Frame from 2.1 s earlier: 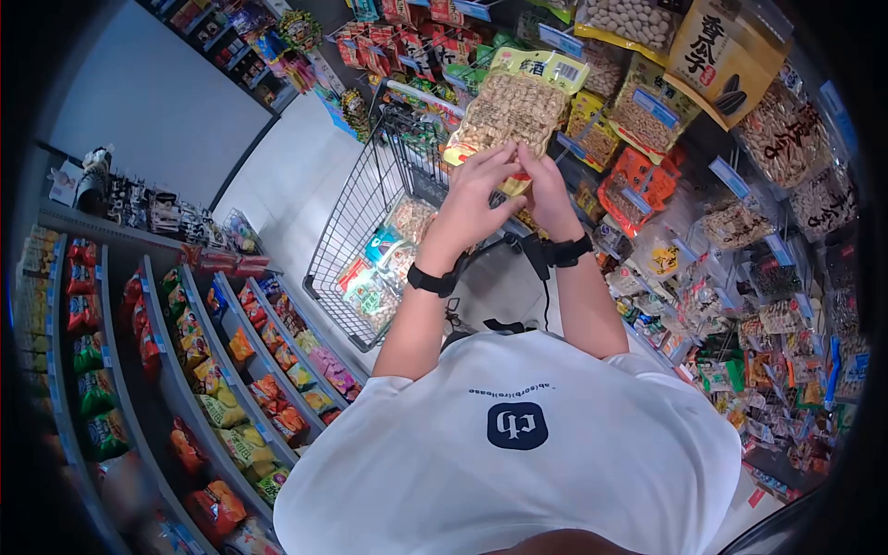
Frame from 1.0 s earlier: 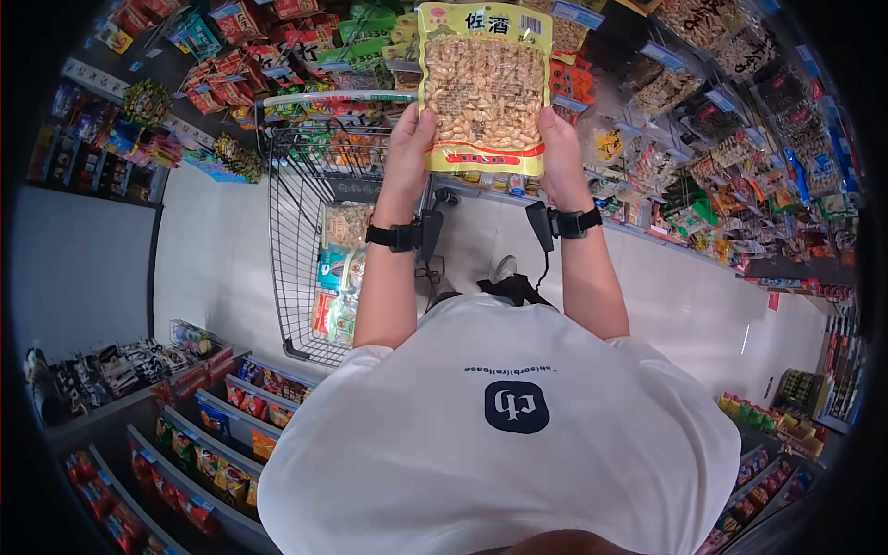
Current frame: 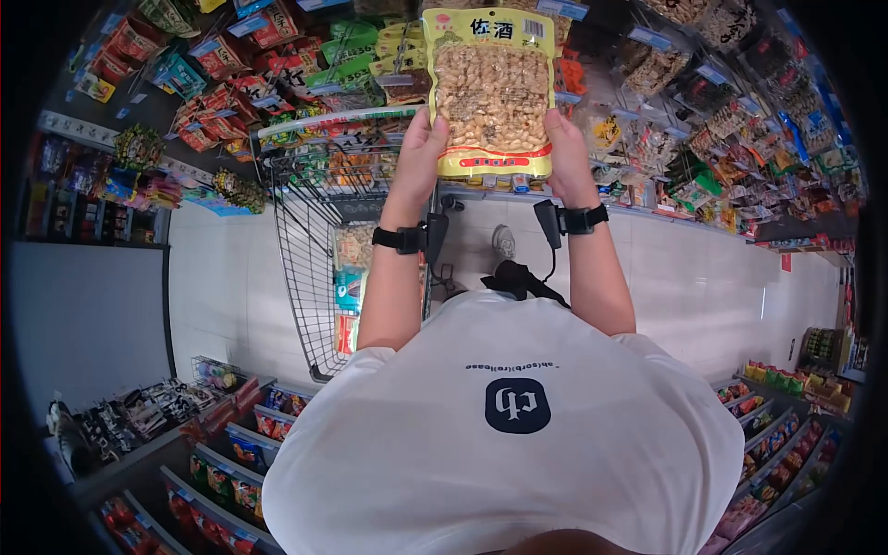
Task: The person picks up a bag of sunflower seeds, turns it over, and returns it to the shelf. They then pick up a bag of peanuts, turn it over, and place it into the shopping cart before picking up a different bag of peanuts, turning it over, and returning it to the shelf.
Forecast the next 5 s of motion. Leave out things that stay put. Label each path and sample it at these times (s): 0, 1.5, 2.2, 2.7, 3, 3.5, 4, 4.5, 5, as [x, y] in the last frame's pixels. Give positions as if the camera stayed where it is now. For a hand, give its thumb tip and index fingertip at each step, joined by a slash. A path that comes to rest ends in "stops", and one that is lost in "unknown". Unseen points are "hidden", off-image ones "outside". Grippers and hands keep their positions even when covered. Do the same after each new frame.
yellow bag of shelled peanuts: [491, 94] [551, 45] [547, 43] [536, 26] [531, 15] stops
wire shopping cart: [343, 243] [343, 243] [343, 243] [343, 243] [343, 243] [343, 243] [360, 269] [321, 273] [299, 260]
left hand: [443, 118]/[452, 106] [520, 55]/[508, 43] [522, 49]/[511, 37] [506, 30]/[496, 20] [479, 49]/[472, 46] [361, 277]/[364, 279] [387, 362]/[390, 362] [354, 353]/[362, 354] [333, 346]/[341, 346]
right hand: [552, 110]/[527, 110] [575, 59]/[570, 53] [569, 57]/[565, 50] [558, 29]/[557, 29] [564, 43]/[575, 44] [405, 185]/[401, 181] [419, 263]/[413, 253] [365, 271]/[363, 259] [333, 262]/[332, 250]

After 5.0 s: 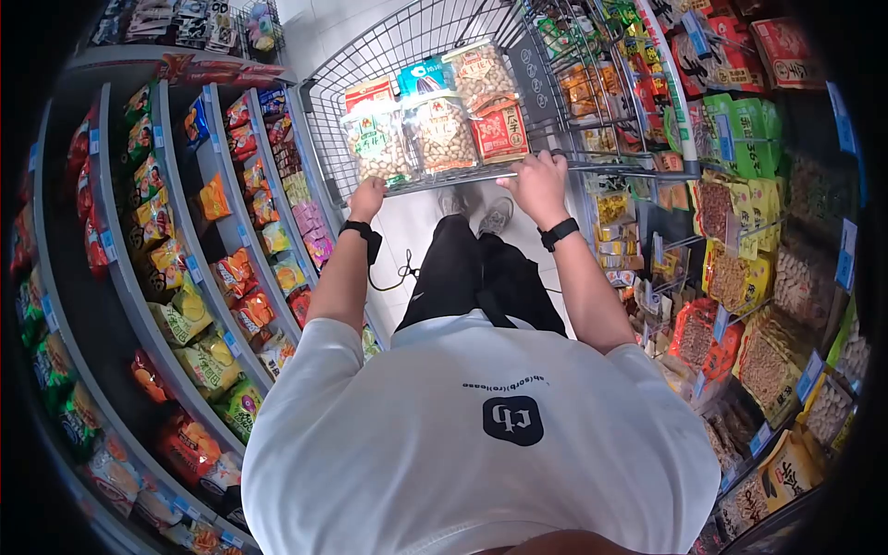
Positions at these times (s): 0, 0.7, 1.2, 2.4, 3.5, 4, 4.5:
clear peanut bag with orange label: [480, 76] [477, 70] [472, 69] [670, 56] [802, 230] [789, 275] [738, 265]
wire shopping cart: [472, 100] [480, 81] stops
left hand: [379, 182]/[383, 185] [452, 93]/[454, 99] [466, 102]/[464, 110] [601, 150]/[570, 37] [727, 291]/[778, 174] [706, 311]/[767, 287] [681, 263]/[686, 233]
right hand: [502, 184]/[515, 174] [495, 85]/[511, 81] [498, 88]/[507, 95] [687, 141]/[700, 129] [793, 295]/[791, 265] [756, 282]/[779, 251] [712, 323]/[716, 285]

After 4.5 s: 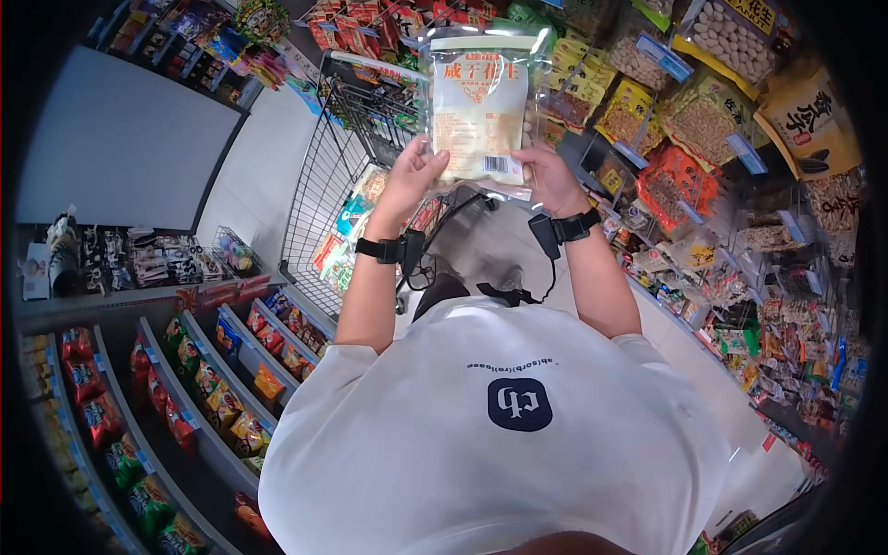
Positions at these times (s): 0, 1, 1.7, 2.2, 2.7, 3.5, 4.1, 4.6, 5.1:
clear peanut bag with orange label: [481, 111] [482, 141] [558, 155] [597, 133] [625, 113] [628, 107] [636, 85] [646, 72] [646, 72]
left hand: [445, 155]/[447, 141] [427, 165]/[441, 153] [510, 226]/[525, 196] [560, 137]/[561, 115] [593, 123]/[592, 100] [593, 118]/[588, 96] [616, 82]/[609, 70] [599, 66]/[587, 53] [376, 168]/[378, 169]
right hand: [517, 150]/[499, 135] [510, 182]/[523, 159] [522, 173]/[564, 168] [619, 162]/[624, 140] [652, 131]/[650, 122] [654, 121]/[653, 113] [668, 87]/[662, 87] [662, 98]/[669, 106] [594, 131]/[608, 123]

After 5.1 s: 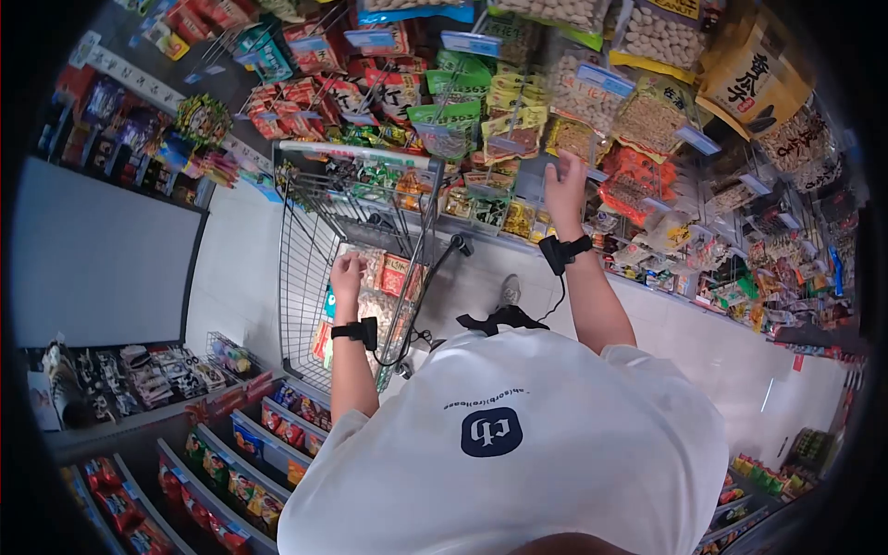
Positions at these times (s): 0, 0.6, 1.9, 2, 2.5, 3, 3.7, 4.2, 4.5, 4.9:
clear peanut bag with orange label: [366, 266] [366, 266] [357, 267] [358, 266] [350, 271] [312, 269] [342, 181] [348, 171] [349, 162] [375, 156]
left hand: [355, 255]/[357, 254] [360, 382]/[364, 382] [374, 289]/[378, 286] [373, 286]/[377, 283] [342, 284]/[346, 282] [321, 303]/[311, 292] [319, 247]/[323, 223] [328, 241]/[333, 215] [356, 220]/[346, 199] [359, 227]/[329, 203]
right hand: [552, 165]/[563, 153] [387, 242]/[385, 238] [373, 262]/[380, 262] [377, 260]/[381, 263] [360, 269]/[363, 272] [337, 268]/[334, 265] [395, 195]/[384, 185] [405, 188]/[394, 173] [369, 217]/[379, 173] [415, 182]/[394, 178]

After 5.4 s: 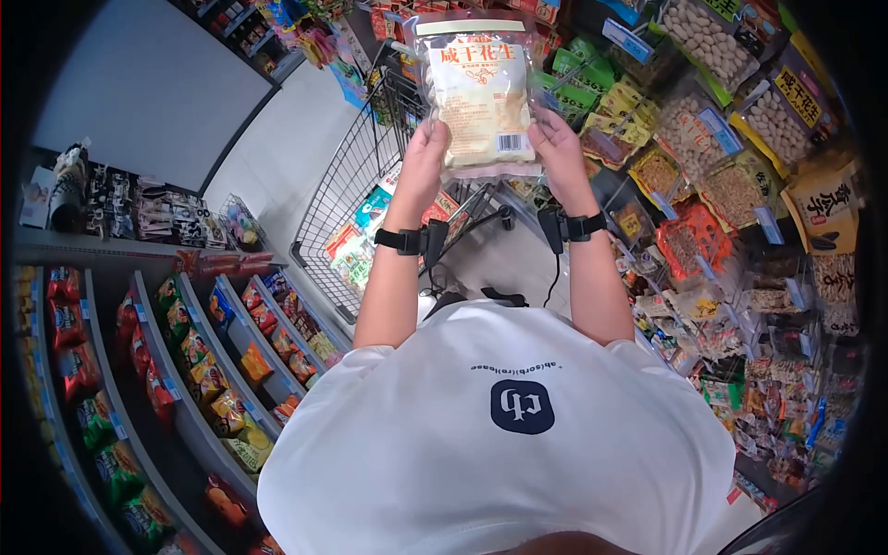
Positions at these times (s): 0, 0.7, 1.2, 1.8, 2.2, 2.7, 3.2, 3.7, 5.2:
clear peanut bag with orange label: [479, 97] [499, 119] [589, 137] [652, 188] [675, 170] [678, 162] [684, 151] [684, 142] [685, 136]
left hand: [440, 122]/[456, 121] [461, 141]/[475, 138] [551, 201]/[552, 167] [636, 177]/[631, 161] [654, 164]/[650, 145] [660, 155]/[657, 136] [670, 142]/[664, 127] [671, 128]/[665, 113] [369, 306]/[363, 303]
right hand: [530, 126]/[528, 110] [549, 148]/[545, 134] [551, 155]/[578, 147] [673, 209]/[678, 194] [691, 190]/[700, 179] [690, 181]/[702, 177] [701, 167]/[706, 159] [696, 157]/[706, 157] [430, 226]/[432, 224]

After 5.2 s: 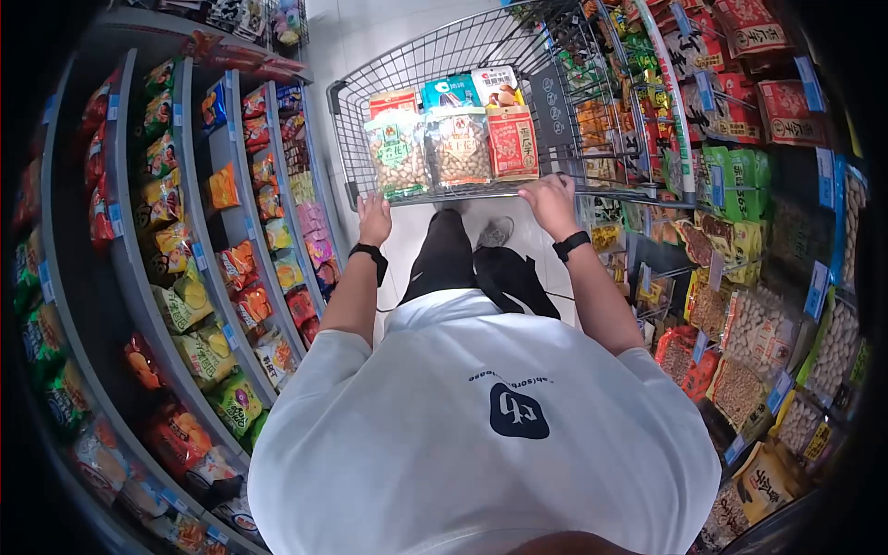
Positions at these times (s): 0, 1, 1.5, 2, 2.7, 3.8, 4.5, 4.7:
clear peanut bag with green label: [398, 153] [391, 109] [399, 120] [397, 96] [506, 14] [669, 110] [614, 49] [619, 50]
clear peanut bag with green label: hidden hidden hidden hidden outside [520, 34] [562, 12] [577, 4]
wire shopping cart: [486, 111] [477, 80] stops
left hand: [387, 203]/[381, 193] [369, 101]/[360, 106] [394, 116]/[387, 120] [385, 85]/[377, 97] [429, 12]/[432, 3] [458, 27]/[475, 23] [542, 26]/[552, 23] [546, 14]/[558, 20]
right hand: [524, 193]/[525, 191] [397, 100]/[412, 97] [400, 116]/[429, 109] [393, 85]/[411, 86] [542, 12]/outside [714, 171]/[706, 141] [649, 112]/[660, 74] [653, 114]/[661, 73]

